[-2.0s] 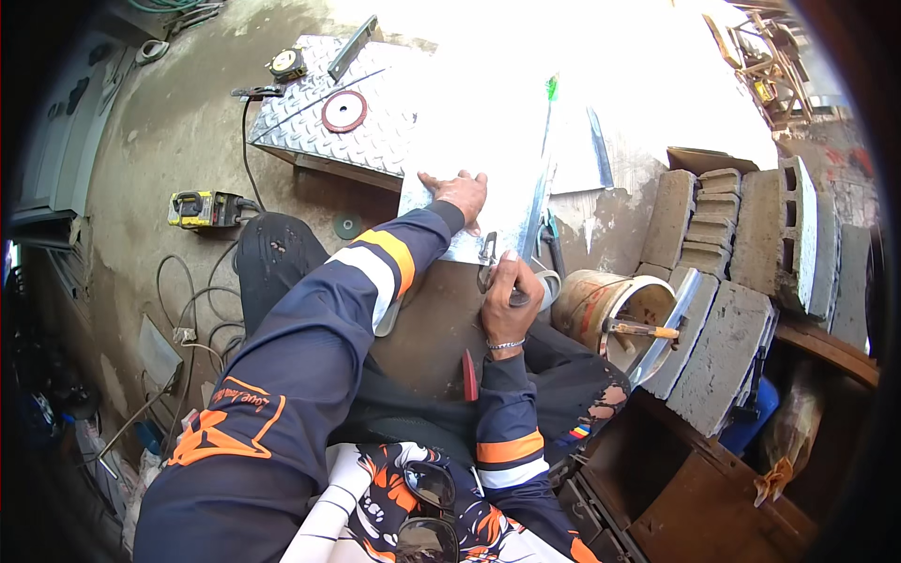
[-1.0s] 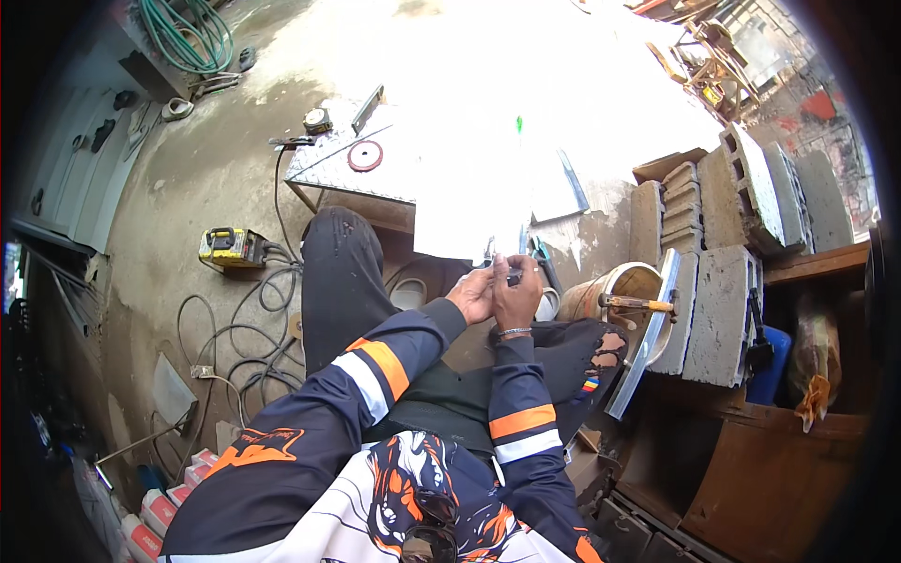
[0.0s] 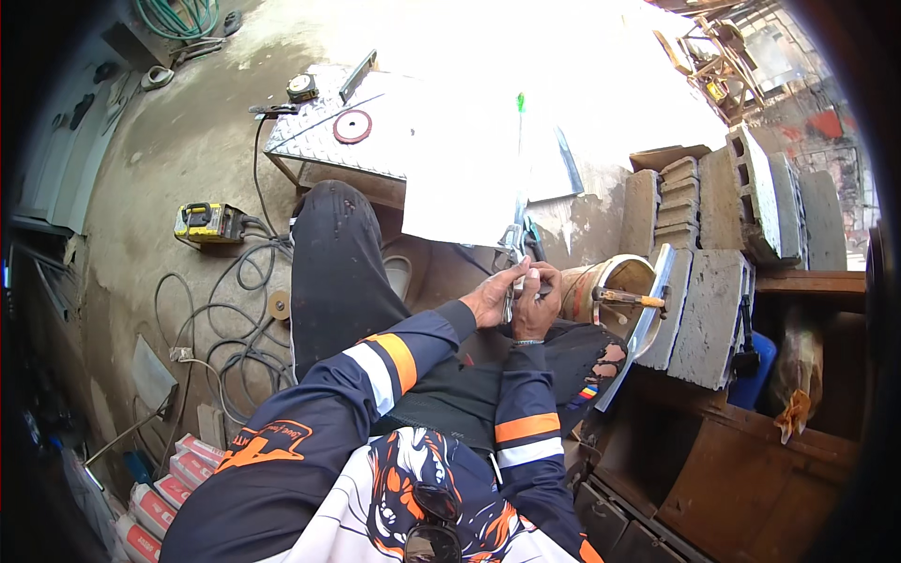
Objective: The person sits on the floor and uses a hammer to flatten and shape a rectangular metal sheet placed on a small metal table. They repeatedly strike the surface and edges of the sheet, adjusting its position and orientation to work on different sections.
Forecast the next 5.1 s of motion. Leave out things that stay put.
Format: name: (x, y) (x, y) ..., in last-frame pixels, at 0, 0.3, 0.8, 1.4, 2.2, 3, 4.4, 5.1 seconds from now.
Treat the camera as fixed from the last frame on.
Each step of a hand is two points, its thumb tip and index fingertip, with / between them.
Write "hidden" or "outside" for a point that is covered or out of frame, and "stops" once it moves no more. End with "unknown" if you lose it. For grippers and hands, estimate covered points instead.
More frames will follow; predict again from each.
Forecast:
silver locking pliers: (512, 260) (512, 253) (518, 249) (518, 228) (519, 255) (528, 239) (410, 107) (301, 139)
left hand: (528, 260)/(540, 278) (524, 259)/(531, 270) (488, 232)/(477, 210) (477, 242)/(484, 183) (512, 258)/(522, 274) (527, 238)/(541, 240) (384, 141)/(382, 151) (292, 168)/(285, 160)
right hand: (534, 271)/(535, 274) (524, 277)/(524, 273) (528, 263)/(517, 270) (534, 222)/(525, 237) (528, 238)/(537, 243) (533, 230)/(537, 234) (532, 313)/(540, 304) (576, 244)/(581, 241)

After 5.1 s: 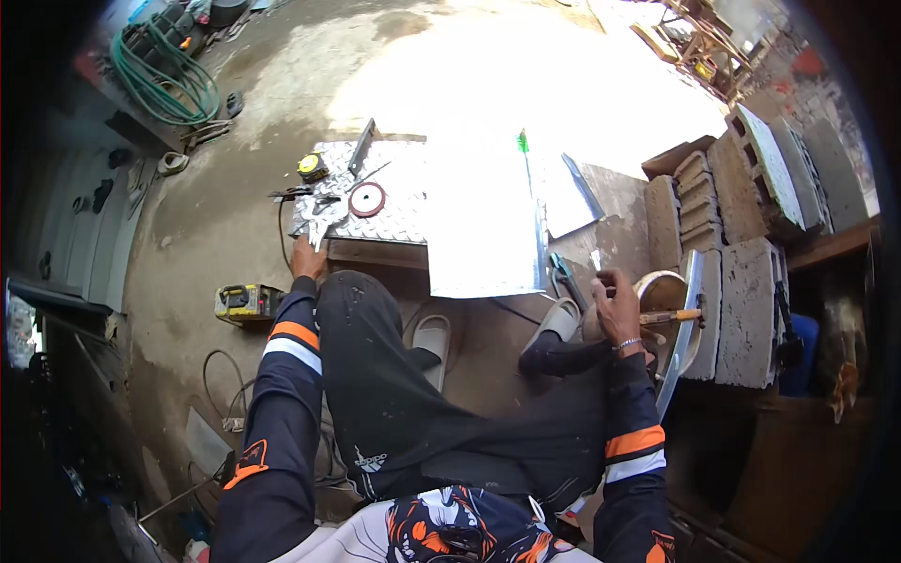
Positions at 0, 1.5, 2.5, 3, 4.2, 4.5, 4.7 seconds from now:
galvanized metal sheet with folded edges: (483, 215) (493, 224) (495, 244) (524, 219) (481, 208) (503, 201) (481, 197)
hammer with yellow wooden handle: (667, 315) (689, 286) (660, 279) (672, 284) (646, 320) (644, 314) (635, 304)
left hand: (319, 247)/(310, 240) (443, 258)/(440, 270) (516, 190)/(514, 194) (482, 164)/(492, 158) (480, 163)/(489, 156) (535, 178)/(536, 171) (504, 166)/(508, 160)
right hand: (596, 280)/(601, 276) (687, 269)/(695, 268) (666, 256)/(659, 250) (681, 266)/(677, 255) (648, 293)/(643, 287) (647, 285)/(642, 280) (635, 282)/(628, 276)

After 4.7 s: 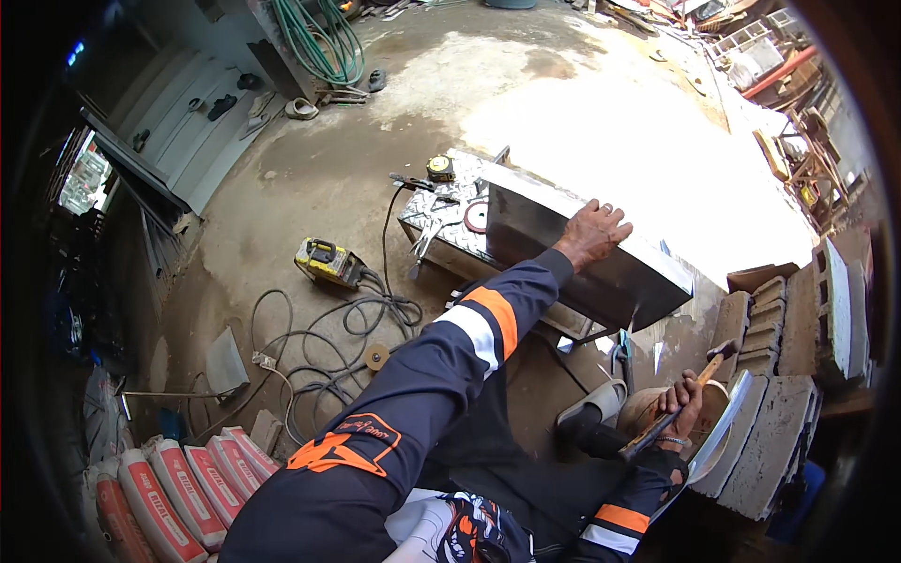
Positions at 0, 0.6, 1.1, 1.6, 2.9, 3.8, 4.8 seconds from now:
galvanized metal sheet with folded edges: (588, 253) (585, 265) (592, 263) (588, 262) (565, 285) (573, 288) (562, 271)
hammer with yellow wooden handle: (684, 398) (658, 405) (683, 394) (668, 381) (662, 415) (645, 404) (636, 396)
left hand: (618, 233)/(622, 228) (587, 241)/(604, 227) (592, 227)/(601, 223) (585, 223)/(595, 219) (596, 260)/(596, 248) (617, 297)/(621, 270) (608, 279)/(610, 253)
right hand: (691, 379)/(687, 371) (675, 394)/(665, 387) (702, 385)/(694, 381) (686, 371)/(675, 369) (672, 394)/(663, 395) (658, 385)/(646, 385) (645, 377)/(637, 379)

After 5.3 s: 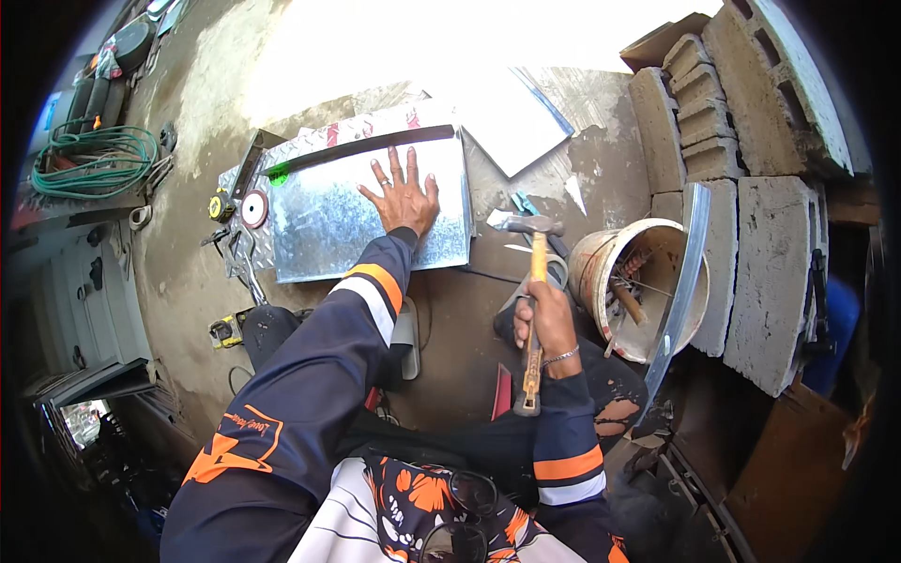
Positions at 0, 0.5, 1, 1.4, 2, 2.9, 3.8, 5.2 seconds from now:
galvanized metal sheet with folded edges: (369, 208) (363, 211) (363, 207) (360, 208) (356, 209) (350, 211) hidden hidden
hammer with yellow wooden handle: (535, 307) (568, 299) (538, 299) (521, 297) (547, 286) (517, 310) (519, 274) (541, 319)
right hand: (532, 281)/(524, 292) (576, 264)/(566, 273) (549, 269)/(532, 267) (525, 274)/(516, 282) (559, 261)/(546, 264) (523, 283)/(511, 294) (536, 247)/(521, 252) (540, 284)/(524, 291)

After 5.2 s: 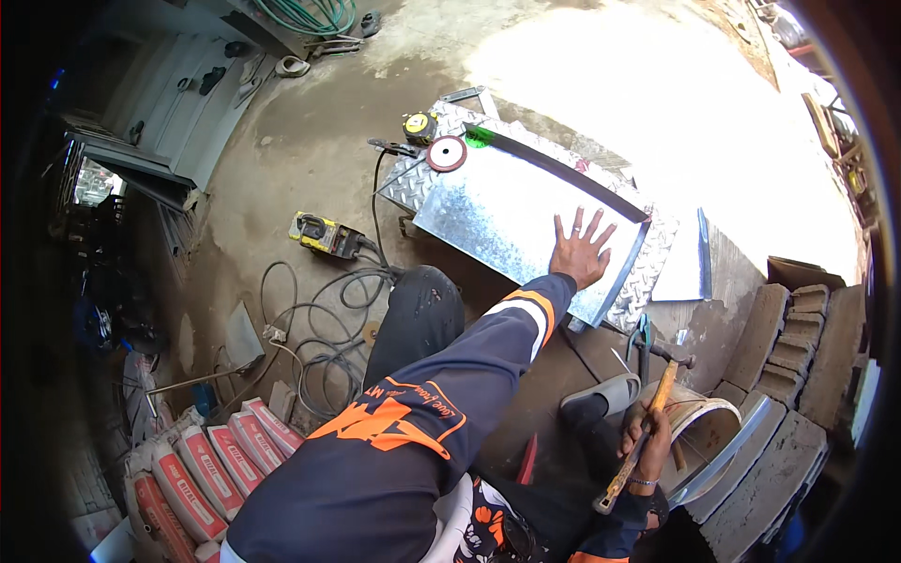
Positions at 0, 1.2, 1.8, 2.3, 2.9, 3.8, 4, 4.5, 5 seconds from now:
galvanized metal sheet with folded edges: hidden (531, 224) (554, 241) (566, 248) (558, 244) (549, 235) (552, 236) (544, 232) (540, 232)
hammer with yellow wooden handle: (643, 429) (669, 355) (660, 417) (660, 380) (660, 379) (658, 407) (650, 400) (600, 382) (622, 392)
right hand: (661, 404)/(645, 402) (680, 337)/(668, 332) (677, 402)/(665, 401) (675, 367)/(661, 364) (675, 359)/(662, 362) (671, 391)/(659, 392) (663, 387)/(651, 386) (634, 372)/(620, 378) (635, 373)/(621, 380)

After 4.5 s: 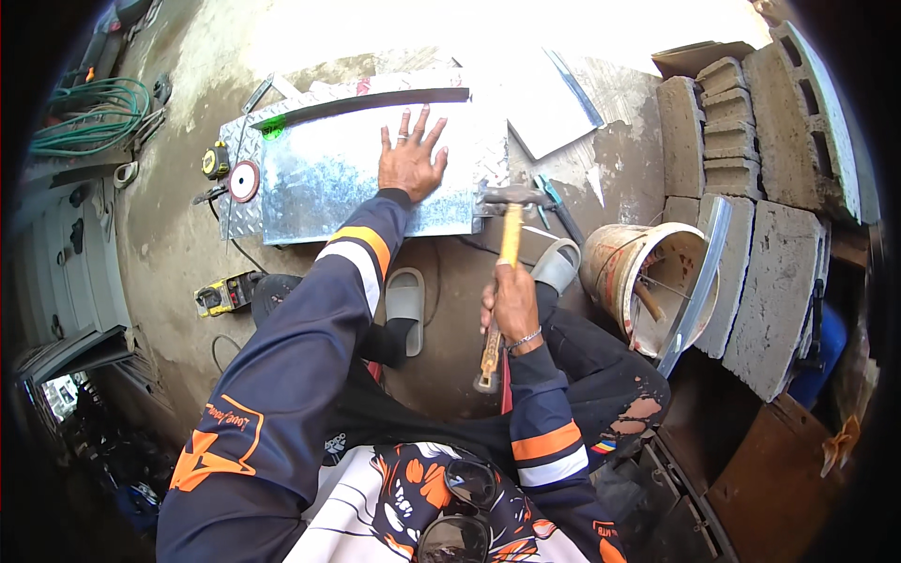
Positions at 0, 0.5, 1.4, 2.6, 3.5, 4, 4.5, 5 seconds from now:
galvanized metal sheet with folded edges: (366, 169) (362, 171) (355, 173) hidden (388, 165) (387, 160) (387, 159) (385, 153)
hammer with yellow wooden handle: (503, 281) (534, 279) (524, 271) (534, 290) (516, 306) (515, 313) (533, 311) (542, 315)
right hand: (535, 252)/(524, 264) (537, 252)/(527, 266) (524, 240)/(514, 253) (539, 275)/(526, 282) (531, 290)/(520, 295) (520, 292)/(507, 303) (536, 293)/(524, 300) (551, 292)/(540, 301)

